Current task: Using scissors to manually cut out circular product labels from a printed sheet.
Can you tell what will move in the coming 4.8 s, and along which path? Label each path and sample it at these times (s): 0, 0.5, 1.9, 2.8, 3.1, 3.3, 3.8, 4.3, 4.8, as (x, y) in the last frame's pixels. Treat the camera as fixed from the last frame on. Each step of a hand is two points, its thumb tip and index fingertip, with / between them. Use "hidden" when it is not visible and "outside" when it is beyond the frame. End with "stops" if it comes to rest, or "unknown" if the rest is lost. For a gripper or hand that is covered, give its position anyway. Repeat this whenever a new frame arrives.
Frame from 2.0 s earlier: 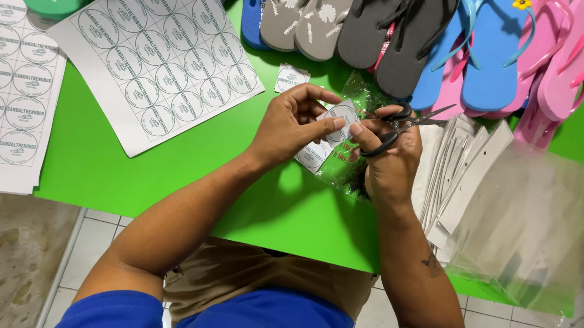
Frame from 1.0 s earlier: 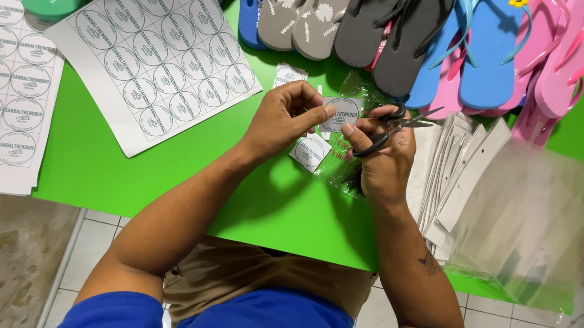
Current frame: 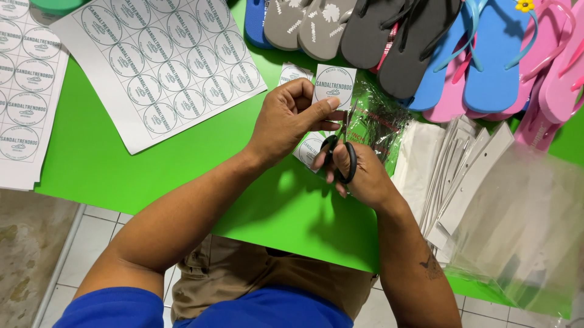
right hand: (337, 140)/(318, 163) (337, 142)/(320, 166) (334, 141)/(321, 169) (333, 143)/(325, 172) (326, 147)/(323, 173) stops

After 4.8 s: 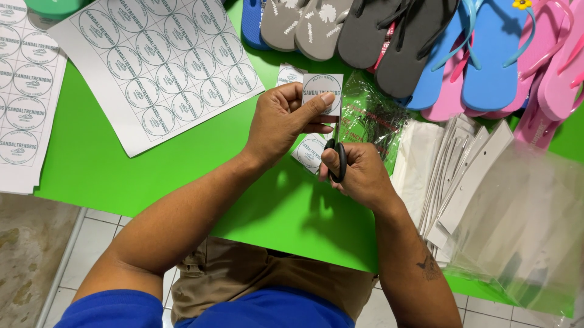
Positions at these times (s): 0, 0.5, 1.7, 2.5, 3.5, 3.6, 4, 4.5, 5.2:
black-handled scissors: (336, 140) (336, 139) (383, 120) (383, 120) (383, 122) (383, 122) (396, 121) (405, 122) (386, 123)
square paper logo label: (322, 94) (323, 95) (271, 42) (291, 69) (294, 83) (287, 77) stops
square paper logo label: (309, 152) (309, 152) (309, 152) (309, 152) (309, 152) (309, 152) (314, 153) (315, 115) (312, 90)
left hand: (330, 97)/(324, 106) (332, 97)/(326, 106) (278, 55)/(280, 51) (287, 70)/(280, 73) (292, 77)/(275, 58) (288, 72)/(268, 48) (314, 162)/(311, 124) (319, 129)/(319, 100) (320, 90)/(317, 85)
right hand: (323, 149)/(323, 176) (323, 148)/(322, 175) (385, 127)/(344, 140) (381, 129)/(339, 137) (379, 130)/(341, 137) (381, 131)/(340, 138) (414, 124)/(350, 123) (422, 127)/(360, 118) (365, 120)/(351, 134)

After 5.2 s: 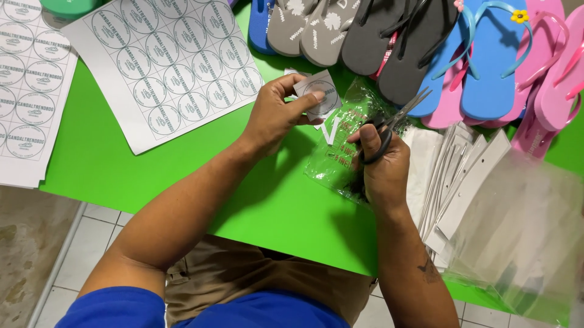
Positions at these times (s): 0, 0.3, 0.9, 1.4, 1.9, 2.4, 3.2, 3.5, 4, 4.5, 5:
black-handled scissors: (388, 128) (394, 126) (394, 127) (351, 136) (338, 147) (337, 146) stops
square paper logo label: (318, 94) (335, 126) (347, 114) (327, 90) (327, 94) stops
left hand: (324, 94)/(321, 89) (335, 135)/(341, 100) (344, 125)/(339, 122) (329, 96)/(320, 101) (333, 98)/(325, 104) (333, 104)/(323, 109) (332, 106)/(323, 111) (332, 106)/(323, 111) (331, 106)/(322, 110) (330, 103)/(321, 109) (330, 101)/(321, 107)
right hand: (367, 124)/(353, 138) (354, 126)/(380, 111) (360, 125)/(384, 119) (351, 137)/(322, 149) (332, 149)/(315, 167) (332, 148)/(317, 170) (332, 149)/(318, 172) (332, 149)/(318, 172) (330, 147)/(318, 175) (327, 145)/(318, 176) (325, 146)/(319, 177)

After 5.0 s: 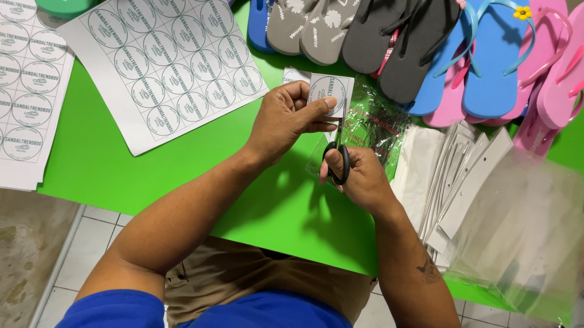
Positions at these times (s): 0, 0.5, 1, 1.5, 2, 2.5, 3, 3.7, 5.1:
square paper logo label: (330, 96) (330, 95) (329, 95) (325, 98) (325, 99) (328, 102) (328, 103) (325, 103) (329, 108)

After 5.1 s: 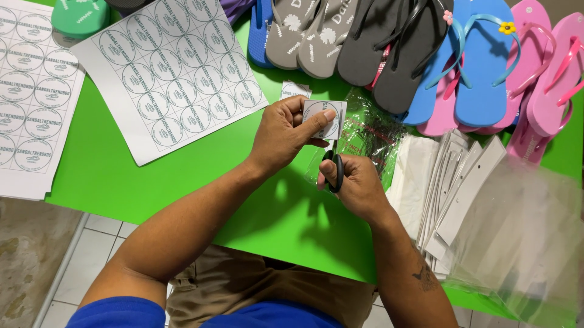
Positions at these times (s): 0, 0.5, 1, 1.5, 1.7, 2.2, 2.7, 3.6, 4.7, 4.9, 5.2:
square paper logo label: (324, 119) (324, 119) (323, 119) (320, 121) (324, 126) (323, 126) (323, 126) (322, 127) (323, 130) (322, 129) (311, 124)
left hand: (331, 114)/(324, 121) (331, 113)/(323, 120) (331, 113)/(322, 120) (330, 109)/(324, 115) (328, 116)/(322, 120) (330, 116)/(324, 120) (331, 116)/(324, 119) (330, 114)/(326, 116) (333, 120)/(328, 120) (330, 119)/(326, 119) (319, 108)/(316, 114)

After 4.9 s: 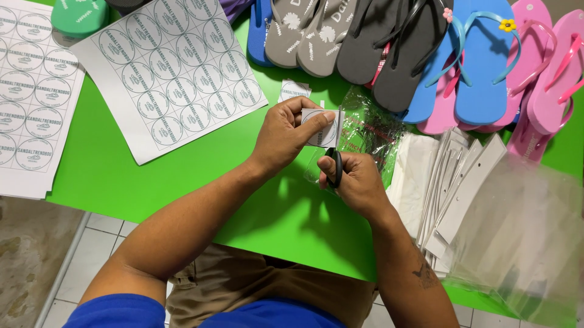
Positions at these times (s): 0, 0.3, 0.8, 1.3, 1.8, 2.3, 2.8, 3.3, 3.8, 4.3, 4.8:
black-handled scissors: (335, 149) (328, 153) (351, 143) (374, 137) (372, 136) (373, 137) (372, 137) (372, 137) (371, 136) (370, 138) (375, 134)
square paper logo label: (321, 128) (310, 123) (300, 105) (298, 103) (290, 103) (288, 102) (295, 110) (297, 102) (297, 97) (294, 89) (290, 90)
left hand: (329, 117)/(325, 117) (319, 106)/(316, 113) (310, 92)/(307, 95) (308, 99)/(298, 100) (286, 90)/(282, 92) (285, 92)/(280, 95) (304, 109)/(290, 105) (305, 124)/(301, 115) (294, 106)/(296, 106) (297, 107)/(299, 108) (312, 117)/(333, 104)
right hand: (318, 154)/(320, 181) (316, 159)/(316, 189) (341, 142)/(328, 173) (372, 132)/(344, 159) (369, 133)/(342, 160) stops

